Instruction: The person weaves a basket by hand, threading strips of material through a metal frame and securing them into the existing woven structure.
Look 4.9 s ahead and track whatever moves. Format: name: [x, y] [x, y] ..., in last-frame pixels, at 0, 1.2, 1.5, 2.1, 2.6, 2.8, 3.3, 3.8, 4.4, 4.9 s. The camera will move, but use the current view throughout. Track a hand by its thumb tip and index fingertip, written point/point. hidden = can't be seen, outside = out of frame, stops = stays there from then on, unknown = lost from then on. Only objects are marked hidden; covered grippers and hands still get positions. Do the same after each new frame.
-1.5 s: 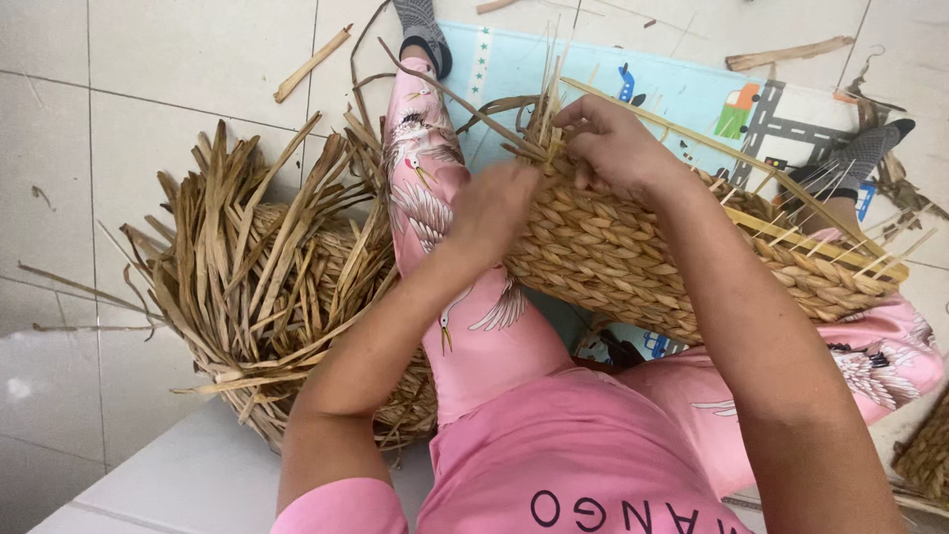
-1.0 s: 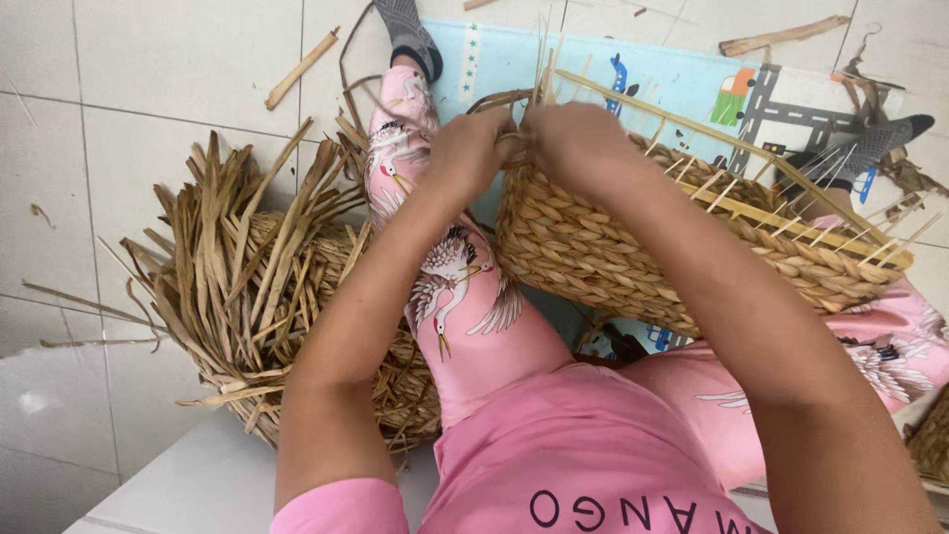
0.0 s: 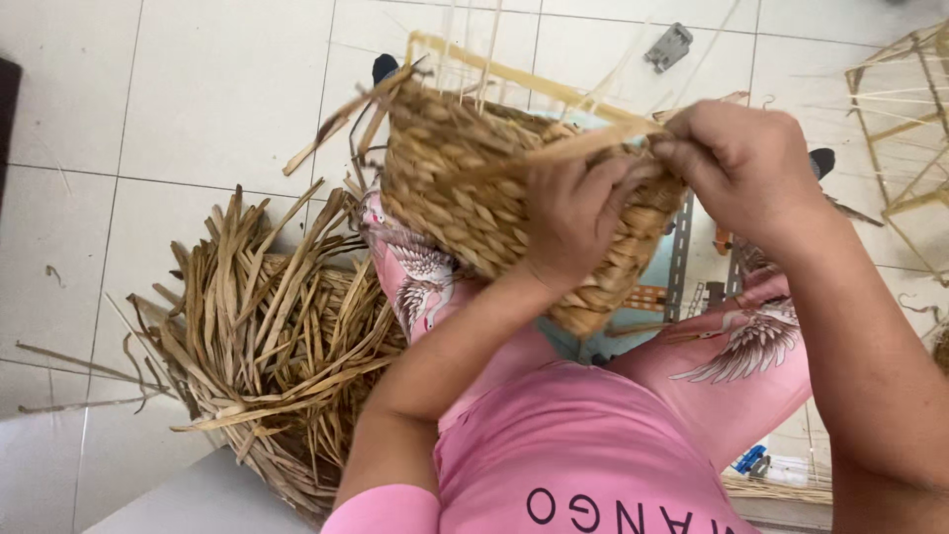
woven basket with gold metal frame: [526, 185] [613, 219] [609, 220] [605, 238] [604, 239] [603, 240] [606, 228] [616, 212] stops
dried water hyacinth strip: hidden hidden hidden hidden hidden hidden [407, 328] [339, 317] [559, 289] [629, 291]
left hand: [637, 184]/[630, 161] [526, 245]/[463, 210] [545, 259]/[488, 217] [349, 358]/[308, 333] [291, 350]/[291, 343] [331, 378]/[309, 365] [432, 346]/[418, 336] [311, 355]/[313, 336] [450, 331]/[463, 311] [623, 290]/[631, 268]
right hand: [660, 144]/[668, 141] [703, 246]/[713, 241] [648, 253]/[654, 245] [634, 267]/[634, 257] [644, 265]/[640, 252] [649, 265]/[644, 252] [678, 261]/[670, 244] [678, 262]/[667, 241] [627, 270]/[629, 260] [749, 273]/[742, 265]

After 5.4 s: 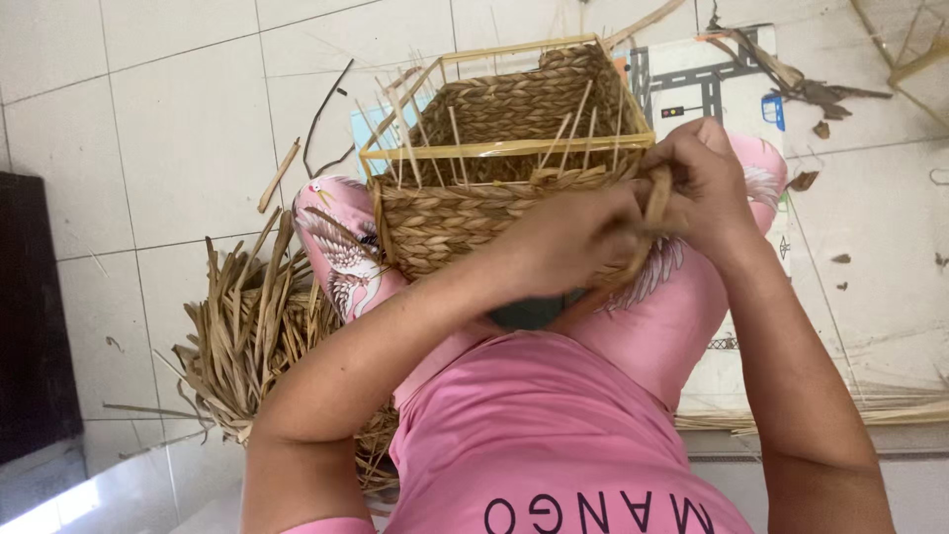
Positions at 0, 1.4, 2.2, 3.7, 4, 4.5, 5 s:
woven basket with gold metal frame: [512, 163] [513, 143] [511, 152] [509, 158] [506, 156] [510, 153] [501, 148]
dried water hyacinth strip: [647, 234] [708, 190] [566, 181] [554, 152] [506, 143] [499, 189] [509, 180]
left hand: [628, 241]/[624, 231] [635, 171]/[652, 125] [460, 226]/[487, 210] [598, 145]/[623, 143] [616, 182]/[615, 138] [609, 211]/[602, 186] [595, 225]/[592, 209]
right hand: [637, 184]/[651, 166] [661, 161]/[675, 139] [633, 167]/[632, 137] [644, 149]/[662, 124] [644, 166]/[630, 146] [636, 127]/[634, 132] [641, 170]/[640, 155]

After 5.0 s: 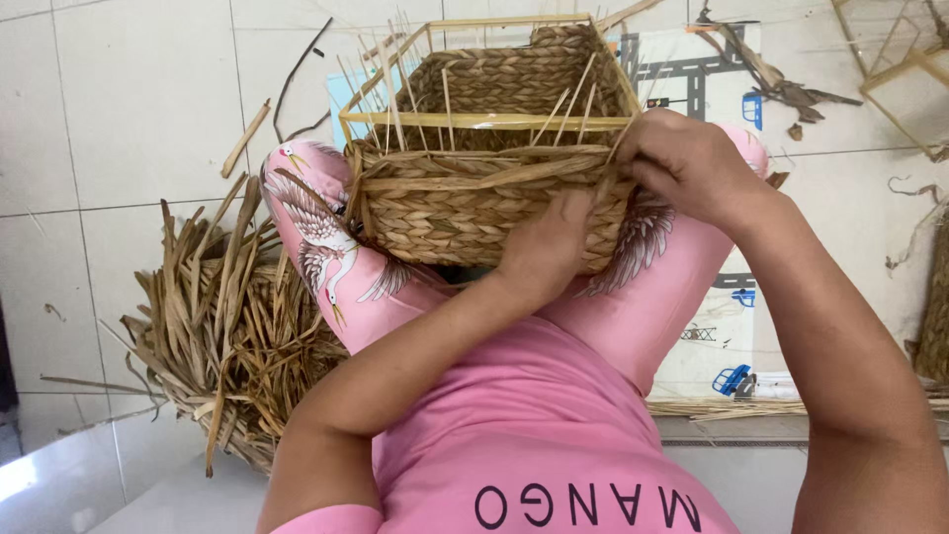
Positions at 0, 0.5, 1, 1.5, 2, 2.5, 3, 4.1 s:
woven basket with gold metal frame: [489, 145] [495, 147] [499, 151] [490, 152] [491, 150] [491, 149] [494, 151] [505, 158]
left hand: [582, 225]/[579, 209] [569, 133]/[578, 130] [493, 109]/[487, 88] [601, 175]/[581, 164] [558, 167]/[546, 148] [549, 192]/[543, 181] [556, 202]/[550, 171] [403, 129]/[384, 77]
right hand: [628, 171]/[627, 156] [633, 149]/[624, 141] [591, 153]/[597, 141] [614, 170]/[610, 157] [596, 142]/[592, 131] [601, 133]/[596, 127] [599, 135]/[597, 134] [566, 158]/[574, 148]

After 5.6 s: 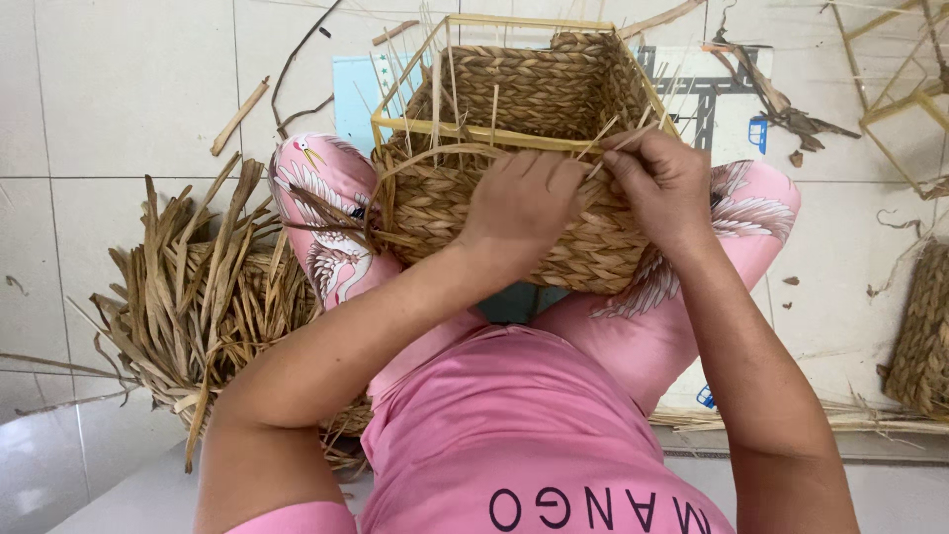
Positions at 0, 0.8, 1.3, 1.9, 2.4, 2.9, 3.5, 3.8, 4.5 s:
woven basket with gold metal frame: [519, 156] [523, 156] [523, 158] [526, 153] [529, 154] [519, 152] [526, 149] [531, 149] [544, 157]
left hand: [581, 187]/[579, 170] [534, 306]/[519, 268] [544, 166]/[550, 150] [555, 206]/[554, 195] [528, 195]/[530, 180] [603, 139]/[595, 134] [591, 174]/[601, 148] [597, 173]/[599, 162] [586, 154]/[610, 152]
right hand: [612, 155]/[609, 152] [611, 147]/[609, 147] [611, 159]/[609, 152] [575, 171]/[585, 159] [582, 179]/[590, 169] [595, 182]/[600, 165] [598, 174]/[596, 156] [596, 187]/[623, 149] [599, 189]/[600, 169]

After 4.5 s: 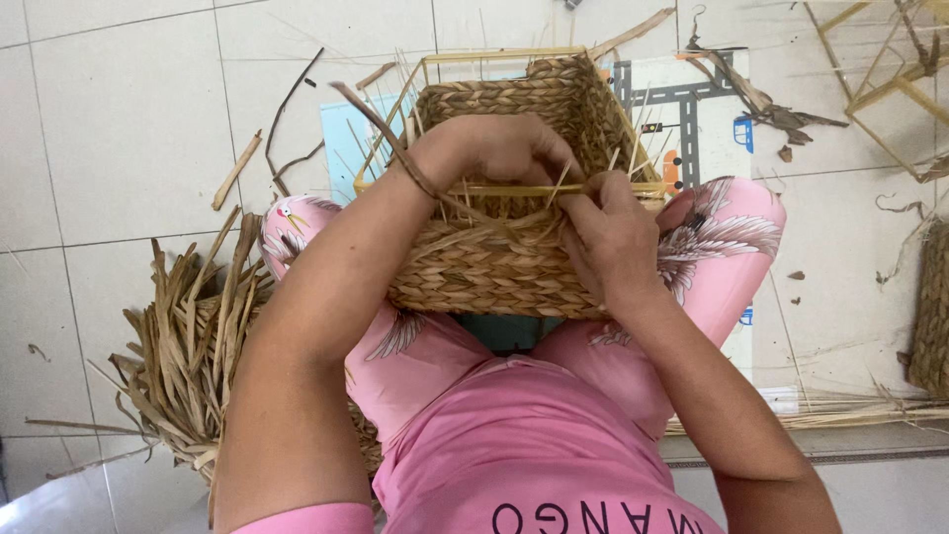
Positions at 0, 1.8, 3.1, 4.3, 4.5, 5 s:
left hand: [554, 181]/[577, 176] [531, 96]/[541, 64] [540, 145]/[528, 190] [529, 151]/[538, 178] [553, 226]/[544, 198] [544, 223]/[547, 203]
right hand: [566, 217]/[563, 199] [560, 207]/[568, 179] [526, 228]/[514, 188] [664, 186]/[651, 195] [725, 194]/[679, 216] [780, 236]/[769, 203]

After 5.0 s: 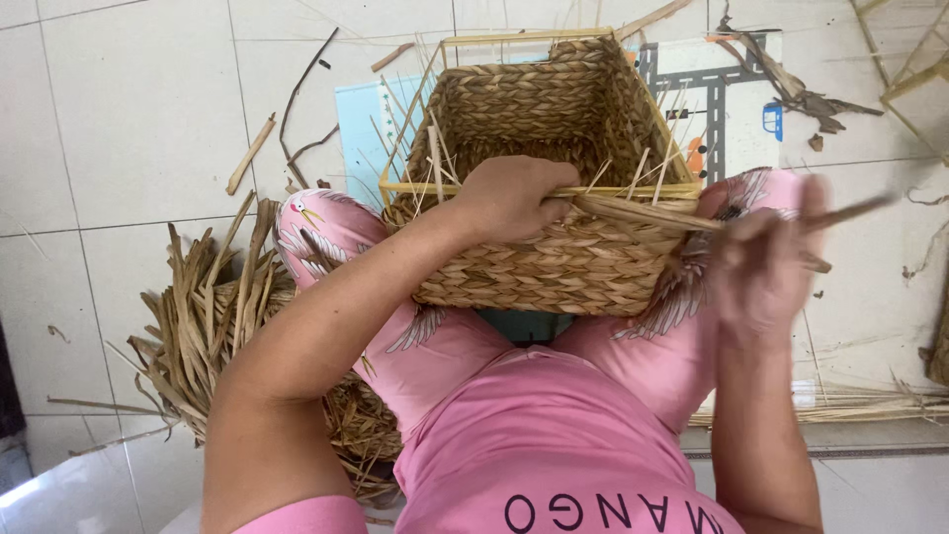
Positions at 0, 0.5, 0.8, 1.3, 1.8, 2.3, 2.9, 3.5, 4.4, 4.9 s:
left hand: [564, 212]/[567, 192] [567, 206]/[569, 189] [550, 209]/[554, 190] [526, 199]/[532, 174] [595, 171]/[592, 138] [585, 170]/[552, 180] [638, 180]/[621, 165] [668, 132]/[636, 180] [588, 168]/[582, 170] [581, 170]/[577, 167]
right hand: [812, 229]/[802, 194] [601, 300]/[604, 284] [588, 213]/[602, 197] [576, 218]/[605, 212] [573, 219]/[602, 215] [571, 218]/[599, 211] [624, 240]/[644, 223] [626, 207]/[641, 177] [649, 196]/[653, 173] [593, 228]/[571, 185]

